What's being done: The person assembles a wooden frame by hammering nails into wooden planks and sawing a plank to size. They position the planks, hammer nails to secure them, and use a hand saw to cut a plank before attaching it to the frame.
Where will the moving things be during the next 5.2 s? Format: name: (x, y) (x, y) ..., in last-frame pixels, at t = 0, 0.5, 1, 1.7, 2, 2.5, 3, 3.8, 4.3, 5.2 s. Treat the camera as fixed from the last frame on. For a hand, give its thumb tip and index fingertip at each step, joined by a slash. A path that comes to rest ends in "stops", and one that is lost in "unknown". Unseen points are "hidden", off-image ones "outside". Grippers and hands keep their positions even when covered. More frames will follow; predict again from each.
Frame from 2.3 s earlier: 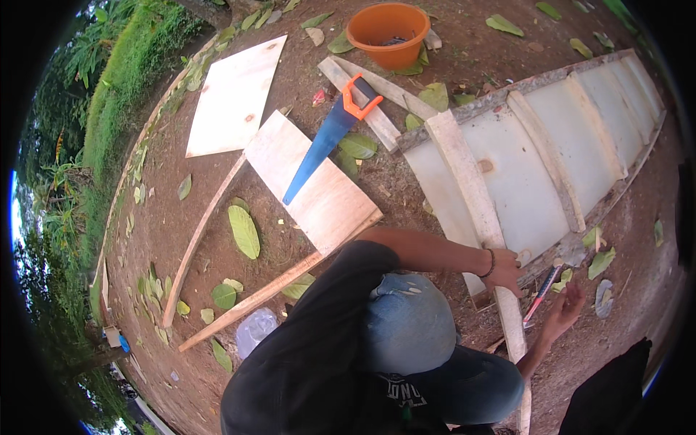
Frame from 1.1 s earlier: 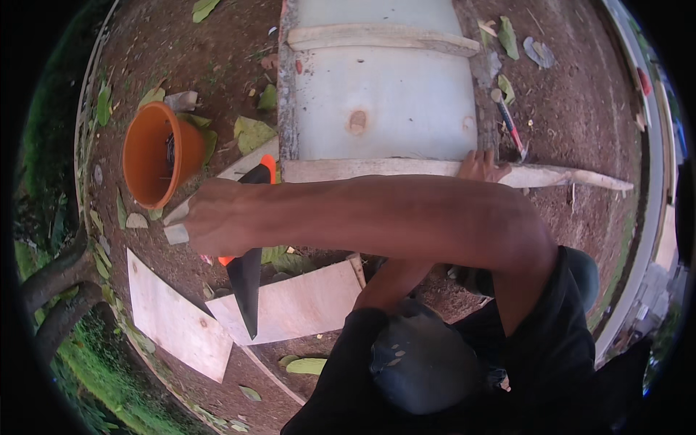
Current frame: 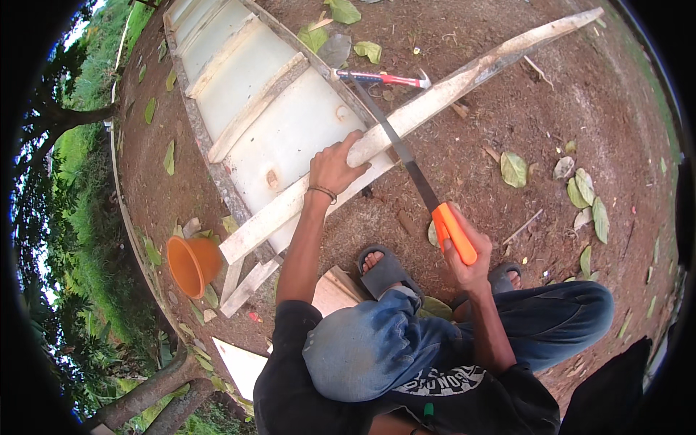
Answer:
hand saw with orange handle: (420, 183) (409, 220) (406, 218) (386, 186) (405, 211) (386, 180) (387, 181) (380, 165) (376, 156) (386, 191)
long wooden plank: (396, 126) (387, 138) (386, 140) (386, 139) (386, 140) (390, 138) (388, 140) (391, 138) (390, 143) (383, 146)
left hand: (367, 166)/(360, 136) (362, 175)/(352, 148) (362, 177)/(349, 151) (363, 177)/(349, 150) (364, 177)/(351, 150) (365, 176)/(351, 151) (361, 172)/(343, 149) (366, 173)/(346, 156) (368, 175)/(349, 161) (362, 181)/(341, 163)
right hand: (448, 240)/(452, 203) (437, 272)/(435, 234) (435, 272)/(432, 233) (419, 243)/(413, 202) (437, 261)/(433, 221) (419, 236)/(411, 196) (420, 233)/(411, 195) (415, 222)/(405, 184) (403, 206)/(394, 168) (416, 236)/(406, 197)

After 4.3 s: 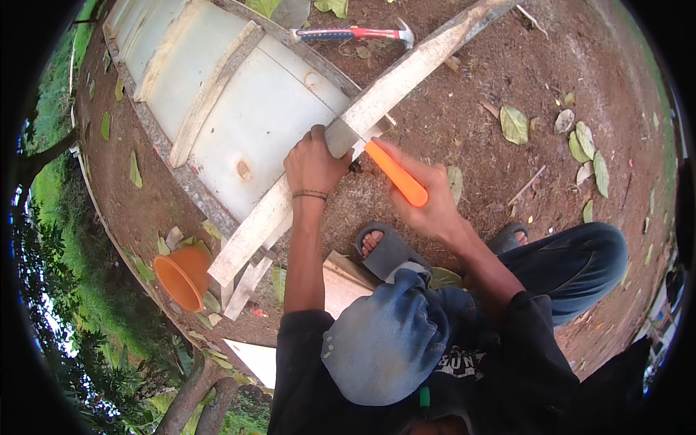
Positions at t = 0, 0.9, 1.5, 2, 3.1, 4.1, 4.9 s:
hand saw with orange handle: (353, 132) (372, 168) (414, 218) (373, 169) (416, 207) (339, 126) (345, 125)
long wooden plank: (367, 110) (358, 115) (351, 114) (353, 113) (346, 112) (358, 108) (364, 103)
left hand: (346, 152)/(321, 140) (341, 160)/(313, 144) (335, 154)/(309, 140) (338, 155)/(311, 138) (330, 149)/(304, 136) (338, 144)/(312, 133) (343, 147)/(318, 135)
right hand: (398, 189)/(381, 146) (417, 220)/(400, 178) (463, 290)/(452, 251) (421, 238)/(402, 195) (474, 282)/(465, 244) (397, 189)/(379, 146) (389, 168)/(378, 133)

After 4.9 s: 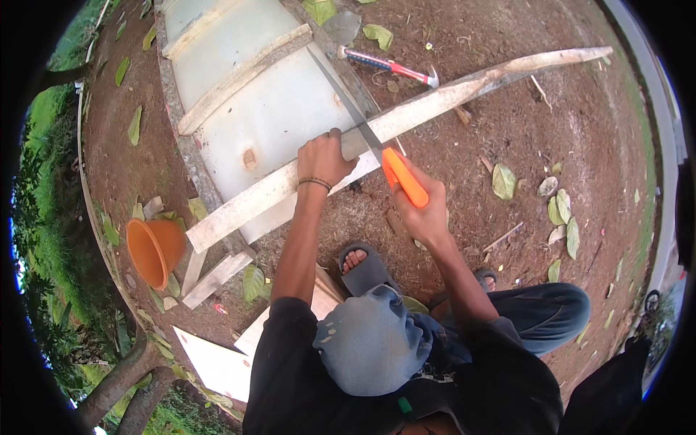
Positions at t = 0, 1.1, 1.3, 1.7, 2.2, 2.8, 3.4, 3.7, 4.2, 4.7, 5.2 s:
hand saw with orange handle: (372, 139) (415, 218) (372, 136) (369, 124) (399, 202) (386, 159) (402, 215) (370, 118) (386, 192) (412, 236) (385, 144)
long wooden plank: (385, 126) (364, 125) (373, 121) (383, 118) (364, 121) (378, 120) (358, 122) (382, 118) (355, 121) (356, 119) (387, 118)
left hand: (355, 160)/(336, 142) (347, 155)/(326, 139) (353, 149)/(334, 133) (355, 148)/(339, 134) (340, 156)/(321, 140) (352, 151)/(330, 135) (340, 152)/(317, 134) (355, 146)/(334, 125) (334, 151)/(313, 133) (333, 149)/(311, 135) (357, 154)/(337, 134)
right hand: (399, 187)/(398, 154) (444, 279)/(446, 252) (403, 191)/(401, 158) (394, 169)/(392, 133) (431, 264)/(431, 234) (408, 214)/(403, 176) (424, 261)/(420, 225) (390, 172)/(388, 133) (411, 255)/(410, 216) (436, 290)/(436, 257) (410, 192)/(406, 156)

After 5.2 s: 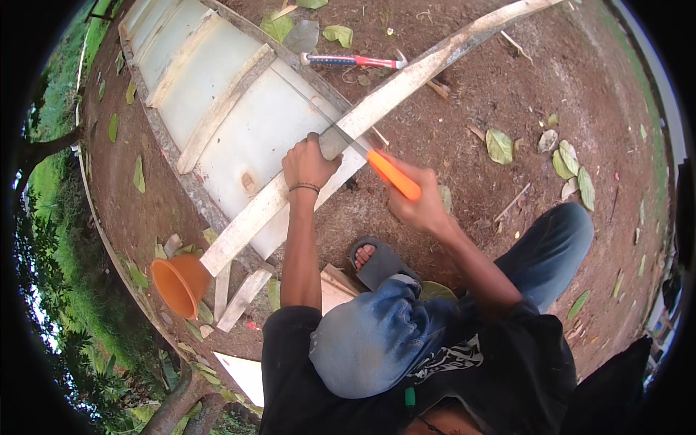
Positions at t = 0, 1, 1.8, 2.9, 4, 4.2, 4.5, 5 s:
hand saw with orange handle: (357, 146) (384, 195) (392, 200) (341, 151) (336, 127) (402, 213) (365, 171) (408, 217)
long wooden plank: (359, 120) (342, 132) (340, 134) (346, 125) (354, 117) (342, 130) stops
left hand: (340, 161)/(316, 147) (326, 162)/(309, 152) (325, 170)/(315, 162) (325, 167)/(310, 153) (328, 157)/(313, 143) (320, 165)/(309, 146) stops
right hand: (393, 185)/(380, 152) (431, 246)/(421, 217) (437, 249)/(428, 219) (381, 189)/(372, 158) (369, 149)/(358, 123) (442, 257)/(434, 228) (411, 216)/(400, 183) (453, 268)/(444, 239)

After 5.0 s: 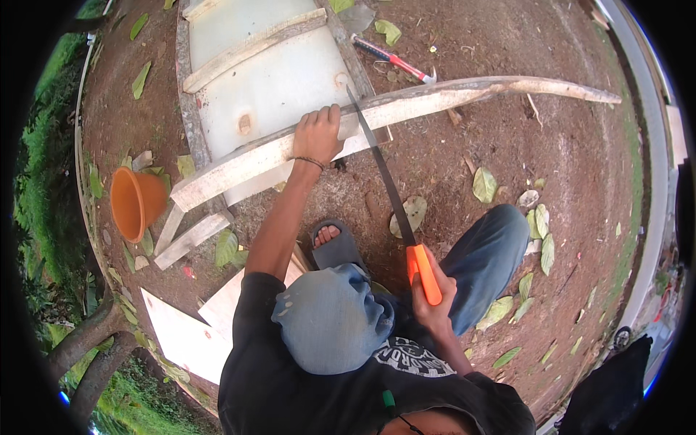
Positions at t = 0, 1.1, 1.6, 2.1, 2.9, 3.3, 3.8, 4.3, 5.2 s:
hand saw with orange handle: (399, 210) (361, 111) (365, 113) (387, 191) (367, 104) (368, 108) (361, 101) (386, 184) (379, 153)
long wooden plank: (373, 112) (360, 103) (363, 102) (361, 101) (374, 98) (375, 96) (370, 97) (361, 102) (357, 100)
left hand: (337, 134)/(333, 111) (338, 137)/(317, 115) (334, 131)/(319, 109) (334, 133)/(318, 109) (340, 128)/(326, 107) (340, 128)/(329, 108) (336, 132)/(326, 113) (333, 136)/(319, 115) (330, 131)/(315, 111)
right hand: (421, 274)/(424, 243) (372, 158)/(380, 126) (372, 156)/(376, 126) (401, 262)/(408, 224) (390, 167)/(391, 136) (386, 165)/(389, 136) (383, 152)/(384, 124) (409, 257)/(411, 227) (403, 242)/(405, 212)

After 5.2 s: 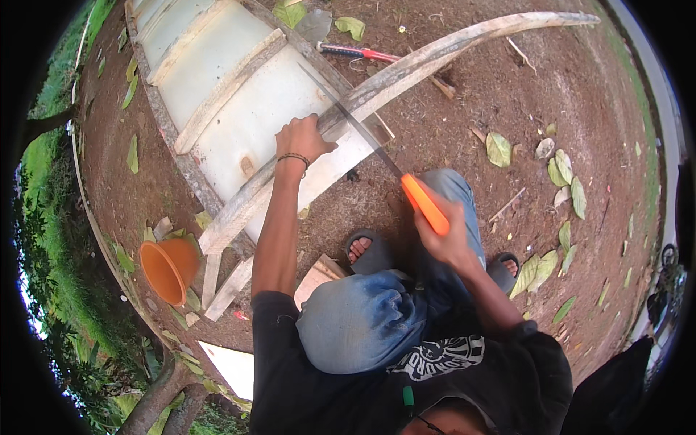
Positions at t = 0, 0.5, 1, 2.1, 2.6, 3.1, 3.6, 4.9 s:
hand saw with orange handle: (386, 160) (358, 106) (387, 159) (356, 116) (396, 189) (417, 210) (365, 122) (365, 128)
left hand: (333, 149)/(311, 134) (346, 145)/(327, 128) (338, 148)/(317, 131) (342, 151)/(320, 131) (327, 153)/(304, 138) (328, 152)/(304, 135) (346, 145)/(325, 127) (344, 146)/(327, 130)
right hand: (434, 240)/(429, 211) (395, 165)/(391, 131) (423, 217)/(418, 181) (417, 201)/(408, 168) (428, 247)/(421, 212) (426, 230)/(420, 196) (390, 171)/(385, 138) (396, 167)/(392, 143)

